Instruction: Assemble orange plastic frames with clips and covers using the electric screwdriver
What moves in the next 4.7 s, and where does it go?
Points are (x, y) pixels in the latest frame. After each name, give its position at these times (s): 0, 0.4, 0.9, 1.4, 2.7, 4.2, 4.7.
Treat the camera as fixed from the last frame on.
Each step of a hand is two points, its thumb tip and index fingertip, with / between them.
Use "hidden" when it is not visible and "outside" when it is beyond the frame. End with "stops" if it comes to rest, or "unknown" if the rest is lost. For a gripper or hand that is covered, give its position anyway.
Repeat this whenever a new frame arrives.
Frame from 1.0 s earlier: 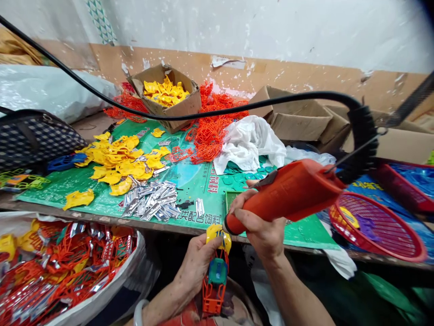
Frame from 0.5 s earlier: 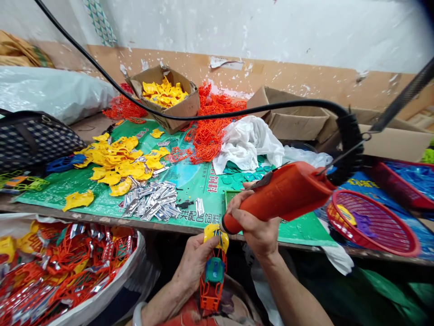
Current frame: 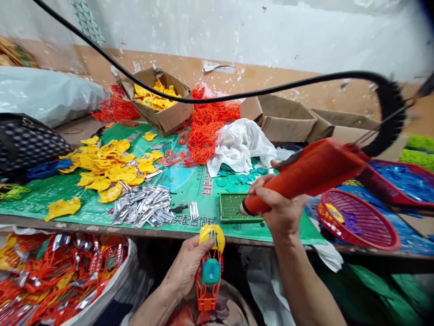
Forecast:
red electric screwdriver: (305, 176) (286, 172) (279, 174) (279, 175) (277, 174) (288, 187) (281, 188)
left hand: (218, 237)/(220, 243) (221, 241)/(223, 250) (220, 242)/(222, 248) (221, 242)/(221, 249) (218, 238)/(220, 241) (213, 233)/(217, 234) (214, 231)/(218, 232)
right hand: (257, 187)/(265, 185) (256, 179)/(262, 179) (252, 180)/(259, 179) (252, 180)/(260, 179) (252, 180)/(261, 179) (251, 203)/(257, 177) (248, 203)/(251, 182)

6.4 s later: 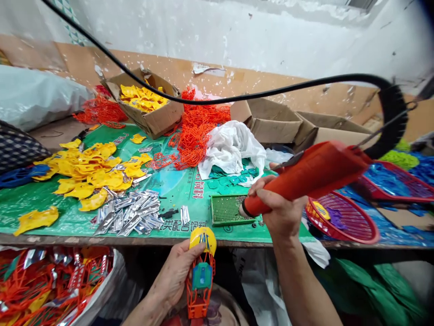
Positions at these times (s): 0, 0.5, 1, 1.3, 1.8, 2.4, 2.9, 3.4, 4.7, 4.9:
red electric screwdriver: hidden (273, 175) (279, 177) (278, 177) (280, 177) hidden hidden (245, 199) hidden (229, 274)
orange plastic frame with yellow and teal covers: (201, 273) (205, 276) (207, 276) (207, 274) (205, 266) (205, 269) (204, 273) (205, 273) (191, 313) outside
left hand: (210, 243)/(212, 248) (215, 246)/(217, 253) (215, 247)/(217, 253) (210, 242)/(214, 241) (206, 238)/(208, 245) (204, 237)/(207, 246) (205, 237)/(206, 249) (207, 237)/(207, 250) (195, 264)/(193, 279) (189, 277)/(188, 289)
right hand: (257, 190)/(269, 176) (247, 190)/(253, 189) (247, 191)/(253, 191) (247, 190)/(253, 190) (248, 188)/(254, 190) (233, 212)/(243, 183) (224, 216)/(230, 193) (220, 219)/(224, 214) (233, 204)/(241, 201) (233, 193)/(249, 188)

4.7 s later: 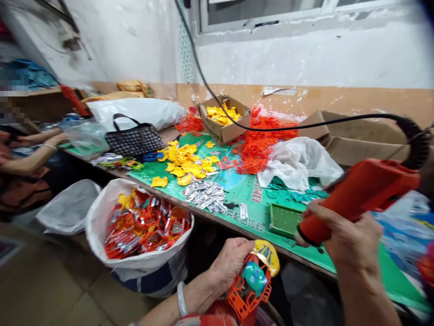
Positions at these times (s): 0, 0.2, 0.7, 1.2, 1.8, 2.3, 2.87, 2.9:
red electric screwdriver: (356, 199) (342, 207) (346, 170) (336, 139) stops
orange plastic frame with yellow and teal covers: (254, 279) (248, 287) (234, 290) (223, 268) (222, 235) (228, 224) (238, 214) (240, 214)
silver clip: hidden hidden hidden hidden (244, 209) (241, 227) (242, 223) (242, 223)
left hand: (260, 244)/(255, 256) (253, 251)/(251, 261) (238, 251)/(240, 257) (224, 238)/(226, 240) (213, 213)/(218, 212) (216, 203)/(223, 205) (232, 221)/(228, 207) (235, 225)/(233, 209)
right hand: (310, 202)/(318, 204) (309, 194)/(329, 194) (311, 174)/(317, 166) (252, 202)/(254, 199) (244, 208)/(247, 209) (244, 234)/(247, 235) (251, 227)/(246, 227) (252, 227)/(246, 227)

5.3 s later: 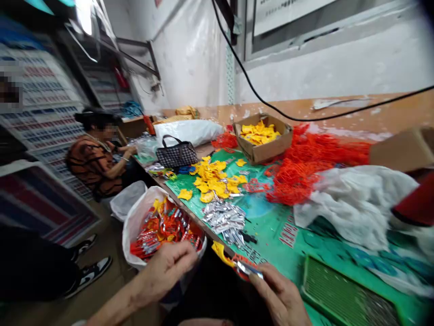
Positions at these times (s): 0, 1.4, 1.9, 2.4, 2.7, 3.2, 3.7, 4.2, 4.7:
orange plastic frame with yellow and teal covers: (236, 262) (251, 269) (262, 279) (264, 292) (265, 295) (263, 301) (261, 306) (270, 309) (278, 316)
silver clip: (250, 270) (257, 287) (261, 308) hidden hidden hidden hidden hidden hidden
left hand: (193, 256)/(190, 274) (236, 271)/(256, 261) (245, 290)/(255, 284) (254, 308)/(262, 317) (254, 315)/(268, 322) (253, 325)/outside outside (248, 310)/(259, 311) outside
right hand: (250, 278)/(242, 278) (261, 297)/(254, 285) (266, 308)/(266, 304) outside outside outside outside outside outside

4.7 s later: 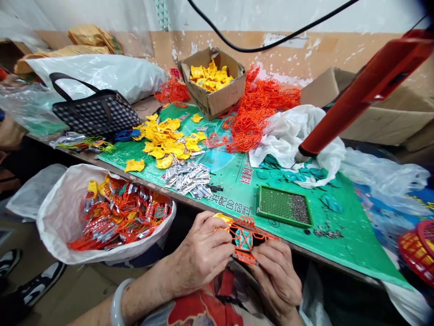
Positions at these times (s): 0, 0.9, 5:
orange plastic frame with yellow and teal covers: (243, 238) (242, 237) (233, 237)
green screw tray: (284, 207) (284, 207) (266, 198)
left hand: (231, 253)/(234, 257) (230, 254)/(239, 260) (237, 236)/(235, 245)
right hand: (253, 259)/(251, 257) (254, 263)/(248, 258) (294, 191)/(285, 192)

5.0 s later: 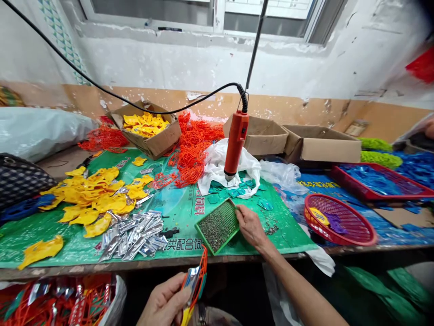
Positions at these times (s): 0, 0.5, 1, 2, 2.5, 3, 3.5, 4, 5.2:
red electric screwdriver: (236, 145) (236, 145) (236, 145) (236, 145) (236, 145) (250, 142) (244, 180) (244, 186) (273, 174)
orange plastic frame with yellow and teal covers: (196, 288) hidden hidden hidden (191, 269) (193, 279) (193, 283) (195, 280) (197, 278)
silver clip: (191, 279) hidden hidden hidden (193, 263) (194, 268) (194, 268) (197, 265) (199, 265)
green screw tray: (219, 226) (215, 227) (220, 227) (229, 228) stops
right hand: (240, 209)/(236, 212) (239, 212)/(234, 215) (241, 213)/(235, 219) (249, 219)/(245, 223) (257, 204)/(258, 199) (239, 150)/(243, 136) (221, 190)/(223, 179) (221, 193)/(226, 181) (234, 193)/(237, 175)

